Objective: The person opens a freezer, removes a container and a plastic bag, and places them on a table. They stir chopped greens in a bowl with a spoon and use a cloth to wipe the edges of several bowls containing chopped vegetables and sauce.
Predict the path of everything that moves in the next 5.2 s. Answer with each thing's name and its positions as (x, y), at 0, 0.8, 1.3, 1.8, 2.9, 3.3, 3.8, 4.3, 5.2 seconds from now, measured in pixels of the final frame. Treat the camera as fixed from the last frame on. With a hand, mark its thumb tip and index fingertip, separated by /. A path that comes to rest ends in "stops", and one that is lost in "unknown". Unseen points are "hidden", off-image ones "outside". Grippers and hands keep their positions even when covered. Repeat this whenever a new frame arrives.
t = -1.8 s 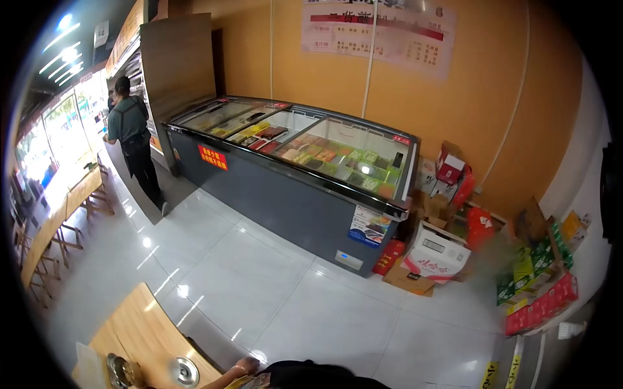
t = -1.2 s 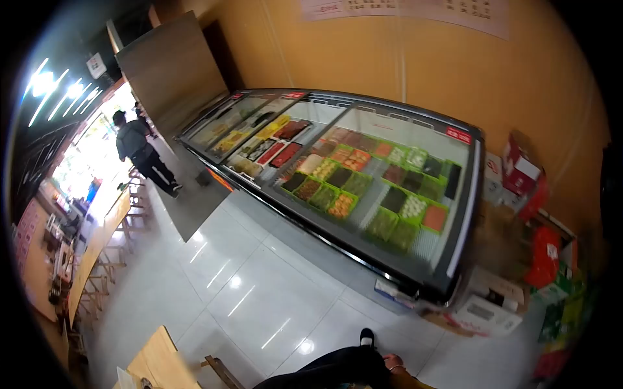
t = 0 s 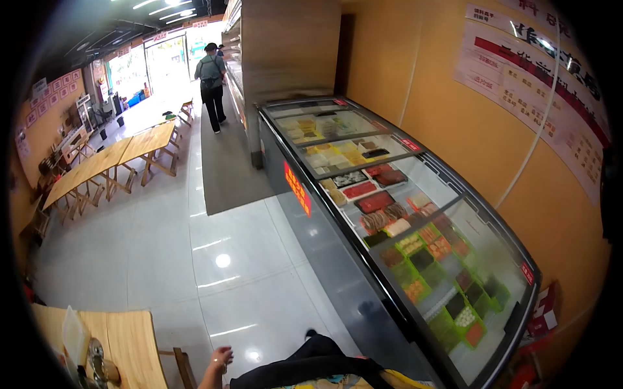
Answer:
sliding glass freezer lid: (346, 148) (343, 151) (346, 153) (344, 156) (354, 167) (370, 165) stops
left hand: (231, 350)/(230, 347) (197, 223)/(197, 227) (238, 170)/(239, 171) (233, 184)/(232, 187) (220, 169)/(220, 170) (223, 149)/(224, 150) (227, 151)/(227, 153) (253, 125)/(253, 128) (274, 105)/(273, 102)
right hand: (368, 357)/(367, 356) (327, 176)/(334, 176) (352, 155)/(357, 151) (368, 153)/(369, 155) (351, 146)/(354, 146) (304, 136)/(312, 133) (322, 140)/(332, 146) (323, 138)/(330, 146) (280, 129)/(283, 126)

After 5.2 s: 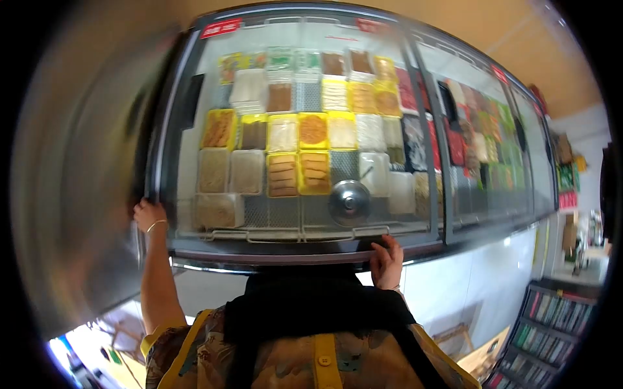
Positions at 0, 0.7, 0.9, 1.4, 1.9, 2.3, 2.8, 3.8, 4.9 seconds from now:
sliding glass freezer lid: (482, 136) (482, 136) (477, 142) (491, 138) stops
lidded steel pot: (349, 202) (349, 202) (349, 202) (349, 202) (349, 202) (350, 202) (350, 198) (370, 192) (492, 195)
left hand: (156, 203)/(143, 201) (161, 209)/(150, 200) (174, 211)/(163, 205) (186, 216)/(175, 210) (329, 189)/(317, 175) (335, 186)/(323, 173) (337, 184)/(326, 171) (339, 184)/(326, 171) (329, 196)/(320, 179)
right hand: (377, 255)/(377, 244) (405, 233)/(411, 225) (442, 204)/(455, 194) (465, 197)/(476, 187) (416, 176)/(410, 175) (360, 212)/(361, 209) (360, 210)/(364, 212) (378, 197)/(376, 193) (489, 211)/(492, 214)

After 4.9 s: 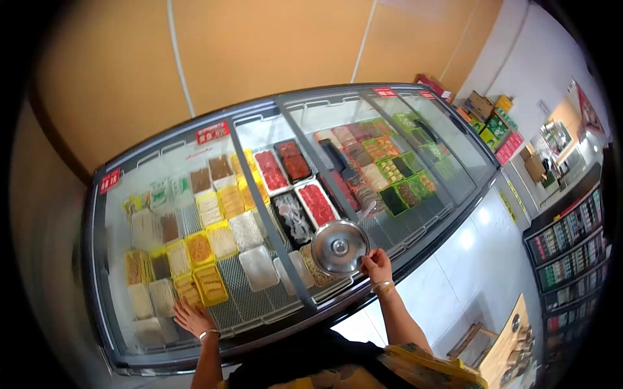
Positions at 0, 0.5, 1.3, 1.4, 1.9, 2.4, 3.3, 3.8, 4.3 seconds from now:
sliding glass freezer lid: (382, 163) (371, 176) (356, 179) (341, 182) (340, 191) (362, 186) (362, 186) (362, 186) hidden
lidded steel pot: (340, 248) (458, 280) (472, 287) (472, 289) (493, 310) (518, 293) (537, 249) (543, 259) (547, 258)
left hand: (197, 308)/(183, 297) (338, 182)/(341, 171) (335, 174)/(332, 173) (323, 178)/(320, 176) (321, 197)/(324, 194) (508, 277)/(494, 281) (528, 249)/(520, 248) (535, 258)/(528, 257) (539, 254)/(536, 256)
right hand: (364, 257)/(370, 257) (466, 300)/(470, 300) (479, 312)/(481, 313) (478, 315)/(480, 316) (490, 334)/(492, 335) (514, 312)/(515, 314) (535, 266)/(536, 267) (539, 275)/(540, 276) (543, 272)/(543, 272)

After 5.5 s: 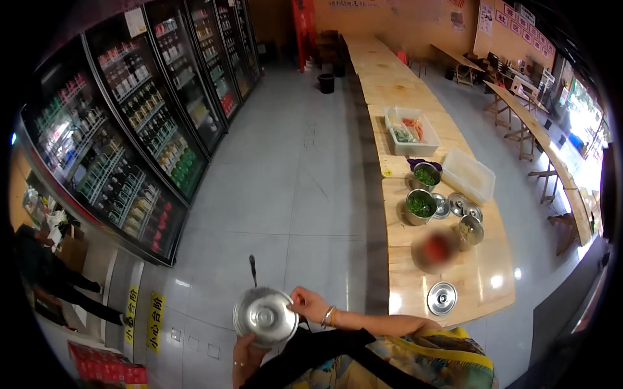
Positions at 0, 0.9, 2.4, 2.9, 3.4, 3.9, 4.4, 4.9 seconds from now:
lidded steel pot: (265, 317) (368, 156) (407, 143) (406, 145) (405, 149) (404, 144) (392, 131) (391, 125)
white tub of bagged ingredients: (411, 131) (411, 131) (422, 123) stops
steel pot of chopped greens: (420, 206) (420, 206) (420, 206) (420, 206) (420, 206) (420, 214) (414, 217) (376, 181)
long steel spoon: hidden (409, 219) (409, 219) (409, 219) (409, 219) (417, 220) (408, 223) (371, 187)
left hand: (252, 335)/(253, 318) (355, 153)/(359, 157) (414, 128)/(413, 134) (398, 133)/(396, 135) (396, 142)/(394, 144) (395, 138)/(394, 138) (381, 129)/(381, 128) (381, 127)/(381, 129)
right hand: (287, 306)/(293, 302) (379, 163)/(382, 167) (400, 148)/(399, 151) (407, 200)/(405, 202) (410, 207)/(407, 209) (411, 220)/(409, 220) (402, 219)/(403, 222) (364, 184)/(366, 188)

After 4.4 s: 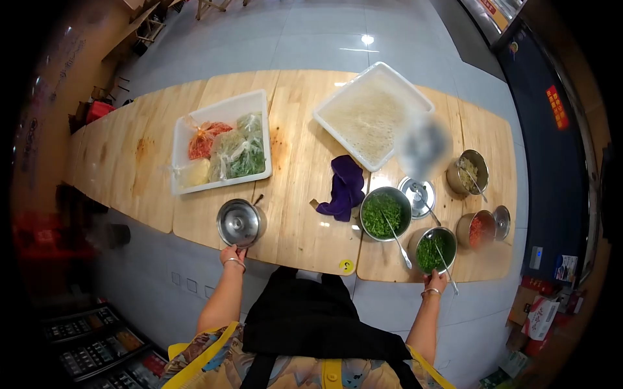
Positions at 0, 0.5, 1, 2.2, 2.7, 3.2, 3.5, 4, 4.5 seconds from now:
lidded steel pot: (240, 223) (225, 219) stops
plastic bag of greens: (246, 160) (246, 160) (248, 159) (168, 122) (189, 126) (186, 153) (200, 145) (222, 143) (226, 145)
steel pot of chopped greens: (433, 250) (374, 300) (322, 248) (321, 242) (321, 242) (321, 242) (321, 242) (320, 243) (376, 282)
long steel spoon: (446, 267) (390, 313) (347, 262) (341, 263) (341, 263) (341, 263) (341, 263) (343, 263) (386, 300)
left hand: (235, 243)/(234, 243) (230, 241)/(233, 243) (241, 157)/(232, 140) (153, 114)/(154, 115) (177, 112)/(174, 118) (177, 135)/(172, 142) (185, 129)/(184, 135) (207, 126)/(205, 132) (208, 126)/(207, 132)
right hand: (434, 269)/(436, 267) (378, 318)/(381, 314) (333, 265)/(335, 264) (314, 295)/(314, 296) (315, 298)/(314, 299) (314, 297)/(314, 298) (318, 282)/(323, 280) (328, 265)/(329, 264) (371, 302)/(372, 299)

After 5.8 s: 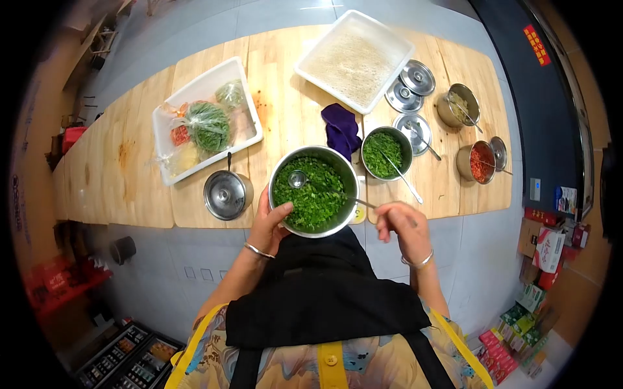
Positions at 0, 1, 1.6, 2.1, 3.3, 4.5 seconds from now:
steel pot of chopped greens: (313, 192) (315, 207) (328, 210) (330, 200) (351, 193) (334, 191)
long steel spoon: (346, 197) (335, 236) (356, 205) (355, 222) (389, 216) (349, 204)
left hand: (291, 208)/(280, 180) (286, 224)/(271, 184) (300, 221)/(286, 182) (301, 212)/(287, 175) (321, 201)/(311, 170) (300, 209)/(286, 171)
right hand: (386, 220)/(380, 207) (375, 256)/(350, 236) (407, 235)/(386, 215) (424, 267)/(401, 244) (429, 251)/(411, 228) (415, 260)/(400, 237)

